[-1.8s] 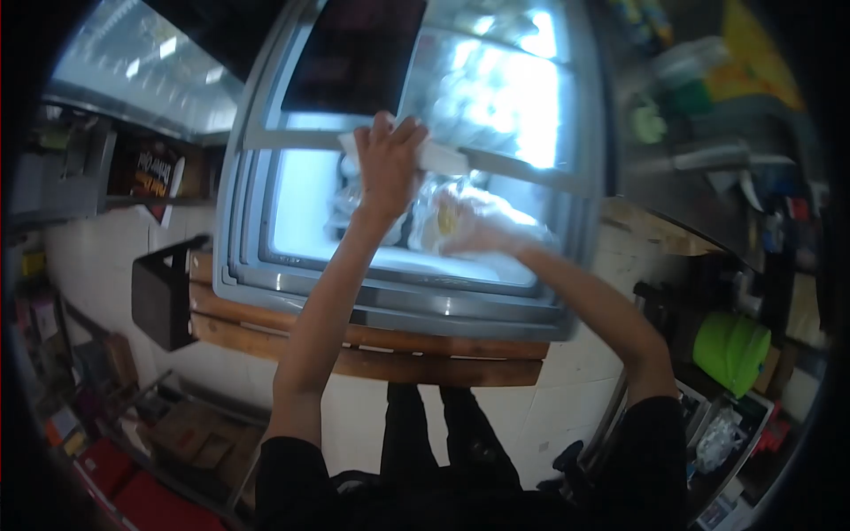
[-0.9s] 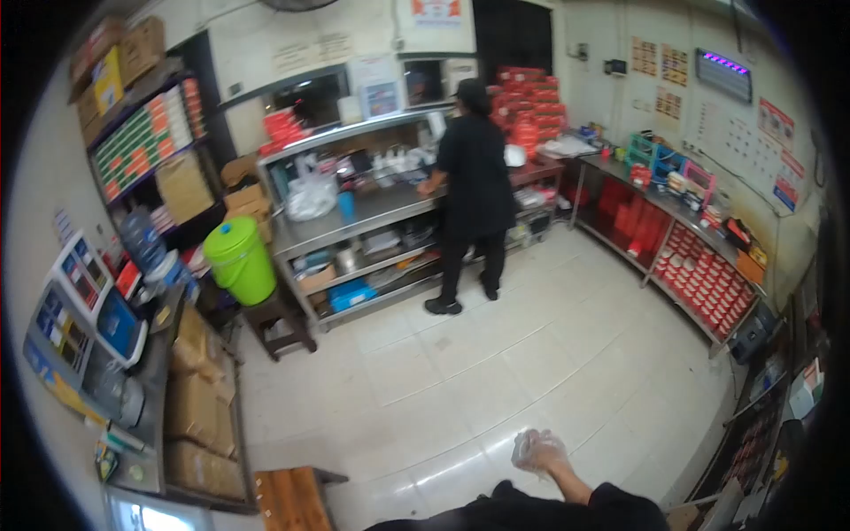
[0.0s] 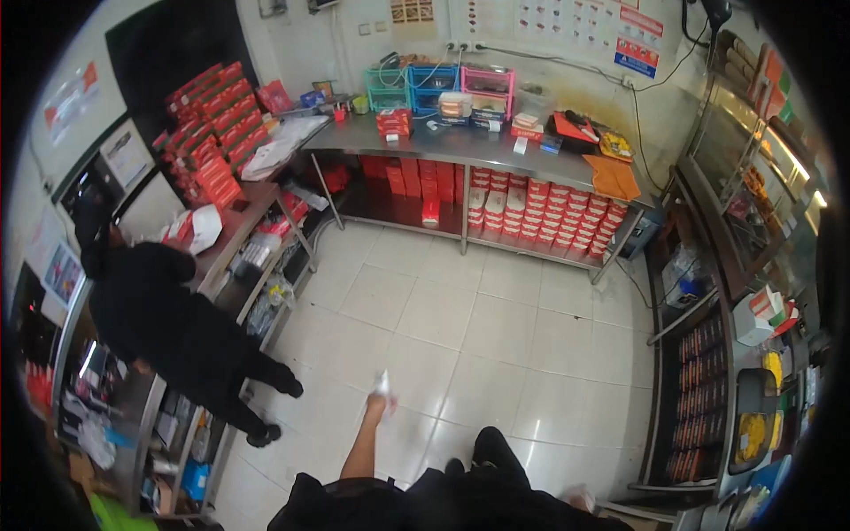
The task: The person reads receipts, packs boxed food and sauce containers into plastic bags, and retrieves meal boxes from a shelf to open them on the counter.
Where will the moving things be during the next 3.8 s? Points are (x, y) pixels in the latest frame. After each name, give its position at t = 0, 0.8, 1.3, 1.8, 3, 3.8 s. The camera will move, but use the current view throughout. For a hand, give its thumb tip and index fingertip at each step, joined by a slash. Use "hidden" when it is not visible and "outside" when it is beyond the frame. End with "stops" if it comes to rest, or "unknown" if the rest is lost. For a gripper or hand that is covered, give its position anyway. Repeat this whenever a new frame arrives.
white order receipt: (382, 389) (344, 222) (346, 141) (361, 123) (355, 74) (373, 92)
sauce cup in clear wrap: (575, 500) (408, 144) (368, 120) (369, 119) hidden hidden
red and green food box: (393, 119) (393, 119) (393, 119) (393, 116) (375, 111) (375, 111)
left hand: (387, 393)/(390, 395) (337, 215)/(345, 219) (344, 137)/(349, 140) (365, 119)/(362, 123) (348, 72)/(360, 69) (373, 89)/(381, 89)
right hand: (567, 487)/(572, 486) (403, 137)/(404, 133) (363, 115)/(363, 113) (397, 111)/(404, 112) (372, 78)/(371, 80) (393, 96)/(393, 98)

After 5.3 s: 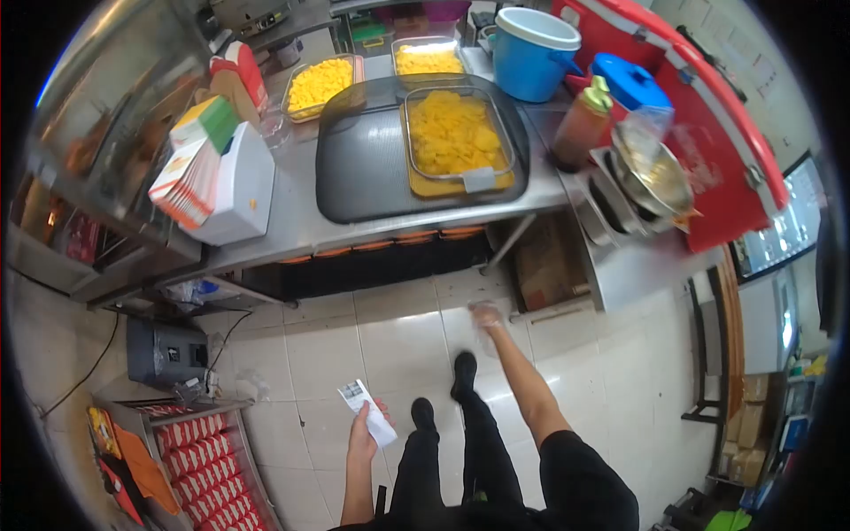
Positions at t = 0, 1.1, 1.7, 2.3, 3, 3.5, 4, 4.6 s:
white order receipt: (368, 413) (401, 330) (223, 484) hidden hidden hidden hidden hidden
orange and navy meal box: hidden (476, 257) (211, 441) (152, 407) (116, 392) (114, 376) (145, 505) (165, 523)
wrapped white rice portion: hidden hidden hidden hidden hidden (84, 308) (148, 518) outside
left hand: (363, 402)/(378, 402) (419, 329)/(423, 338) (219, 460)/(215, 459) (138, 427)/(148, 414) (104, 405)/(113, 397) (108, 406)/(122, 401) (156, 530)/(153, 516) unknown
right hand: (470, 310)/(472, 311) (484, 260)/(483, 272) (219, 462)/(196, 434) (103, 233)/(107, 222) (154, 188)/(161, 179) (74, 313)/(80, 293) (150, 523)/(142, 518) outside

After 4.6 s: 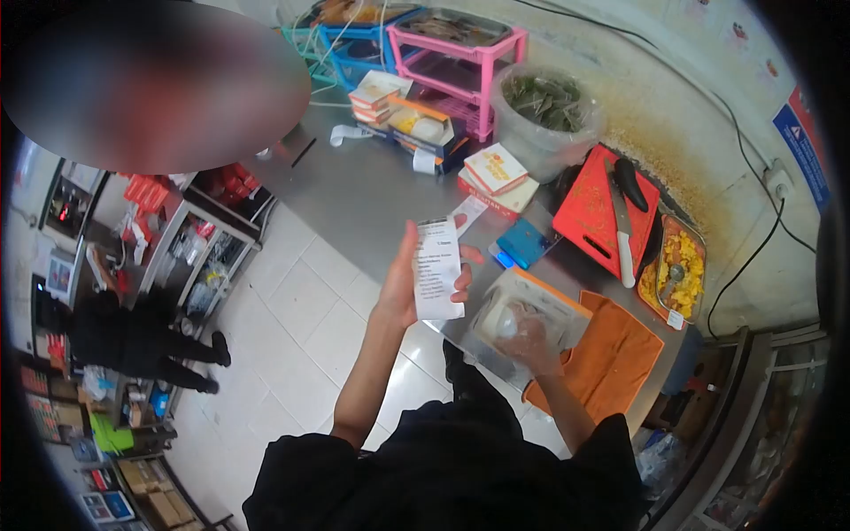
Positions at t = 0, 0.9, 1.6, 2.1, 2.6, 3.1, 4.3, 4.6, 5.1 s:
white order receipt: (437, 269) (377, 104) (355, 121) (364, 164) (380, 160) (332, 131) (371, 215) (394, 257) (337, 174)
orange and navy meal box: (529, 323) (529, 323) (529, 323) (529, 323) (520, 311) (488, 247) stops
wrapped white rice portion: (507, 320) (505, 297) (505, 297) (505, 297) (505, 297) (505, 297) (505, 297) hidden hidden
small packet of greens: hidden hidden (545, 101) (518, 259) hidden hidden (485, 295) stops
small brown sauce container: hidden hidden hidden hidden hidden hidden (494, 245) (492, 281) (442, 218)
left hand: (405, 221)/(462, 221) (345, 73)/(408, 73) (326, 87)/(379, 77) (338, 130)/(382, 121) (360, 129)/(397, 128) (321, 112)/(346, 114) (371, 191)/(392, 202) (401, 231)/(420, 236) (345, 178)/(348, 176)
right hand: (501, 337)/(511, 306) (526, 117)/(534, 113) (545, 96)/(551, 95) (517, 250)/(512, 248) (477, 280)/(483, 283) (459, 113)/(463, 113) (509, 241)/(516, 241) (490, 296)/(491, 291) (369, 147)/(368, 158)

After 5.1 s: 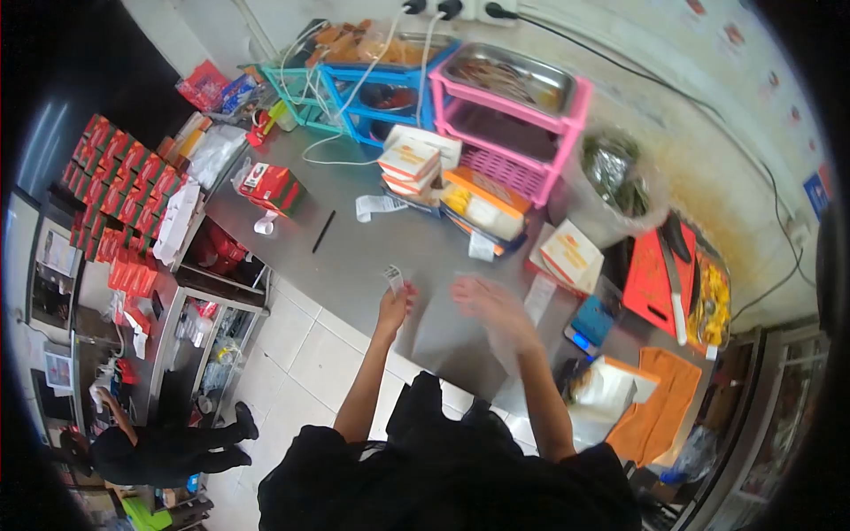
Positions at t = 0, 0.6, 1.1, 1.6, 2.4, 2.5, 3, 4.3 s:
white order receipt: (394, 279) (346, 216) (327, 197) (418, 228) (379, 207) (378, 217) (505, 261) (425, 271)
open meal box holding small white cartons: (417, 166) (408, 160) (350, 143) (341, 134) stops
orange and navy meal box with yellow food: (483, 208) (483, 208) (483, 208) (483, 208) (385, 156) stops
stack of white and orange cartons: (568, 258) (568, 258) (568, 258) (568, 258) (568, 258) (568, 258) (560, 249) (448, 206)
curled white receipt: (377, 206) (367, 204) (329, 185) stops
short white receipt: (482, 247) (482, 247) (482, 247) (482, 247) (399, 199) stops
long white receipt: (538, 299) (538, 299) (538, 299) (538, 299) (538, 299) (538, 299) (538, 299) (467, 252)
left hand: (408, 285)/(406, 278) (371, 229)/(365, 203) (349, 198)/(340, 183) (428, 237)/(428, 226) (367, 184)/(372, 186) (370, 190)/(374, 195) (504, 276)/(507, 266) (448, 279)/(462, 257)
right hand: (475, 281)/(463, 285) (415, 204)/(412, 196) (355, 183)/(350, 176) (489, 244)/(504, 241) (414, 184)/(420, 169) (426, 184)/(434, 172) (567, 239)/(585, 252) (467, 192)/(462, 174)

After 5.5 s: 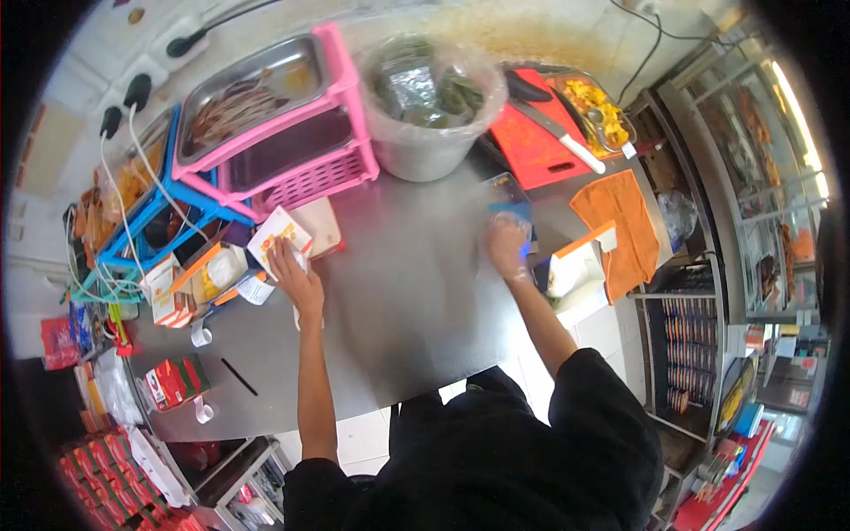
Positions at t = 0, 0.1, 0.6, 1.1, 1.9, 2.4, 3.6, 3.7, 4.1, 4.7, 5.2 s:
white order receipt: (297, 285) (298, 285) (304, 292) (403, 252) (372, 249) (372, 258) stops
orange and navy meal box: (578, 269) (578, 269) (578, 269) (571, 277) (376, 196) (372, 202) stops
wrapped white rice portion: hidden hidden hidden (562, 277) (380, 202) (376, 208) (376, 208) (376, 208) hidden hidden hidden
small packet of greens: hidden hidden hidden (543, 300) (432, 260) (354, 233) (354, 233) (354, 233) hidden hidden hidden
small brown sauce container: hidden hidden hidden (539, 281) (351, 207) (347, 213) (347, 213) (347, 213) hidden hidden hidden
small blue digital scale: (509, 219) (513, 222) (477, 192) stops
left hand: (306, 261)/(284, 240) (307, 260)/(287, 240) (316, 257)/(287, 248) (408, 236)/(397, 230) (390, 248)/(379, 241) (422, 258)/(408, 251) (460, 217)/(459, 222) (462, 250)/(462, 254) (370, 409)/(382, 406) (225, 498)/(232, 494) (150, 468)/(153, 465)
right hand: (494, 229)/(497, 226) (502, 227)/(506, 229) (559, 251)/(570, 237) (598, 274)/(600, 263) (432, 192)/(436, 193) (471, 205)/(482, 191) (522, 202)/(520, 200) (527, 230)/(523, 227) (354, 339)/(364, 347) (134, 435)/(135, 430) (115, 398)/(115, 398)

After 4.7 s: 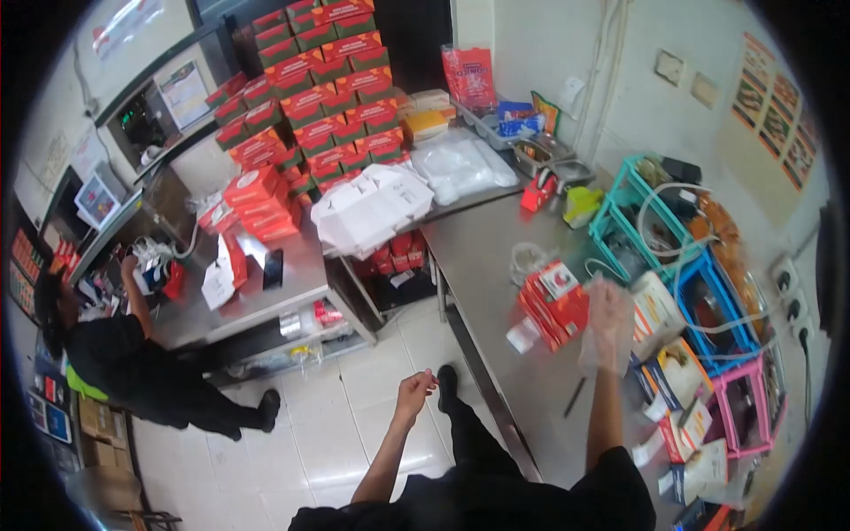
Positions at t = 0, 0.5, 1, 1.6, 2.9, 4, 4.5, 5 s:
red and green food box: (558, 297) (558, 297) (558, 297) (558, 297) (558, 297) (558, 297) (584, 309) (421, 195)
clear plastic carrier bag: hidden (457, 167) (458, 177) (458, 178) (448, 193) (499, 301) (452, 234) (435, 200)
left hand: (430, 371)/(437, 383) (400, 209)/(404, 217) (428, 178)/(431, 185) (446, 163)/(446, 167) (390, 203)/(396, 208) (460, 287)/(463, 284) (461, 208)/(459, 212) (420, 158)/(411, 168)
right hand: (595, 291)/(595, 291) (454, 162)/(453, 161) (458, 178)/(463, 172) (464, 175)/(464, 170) (517, 135)/(512, 140) (543, 261)/(536, 263) (588, 272)/(609, 262) (417, 195)/(442, 176)

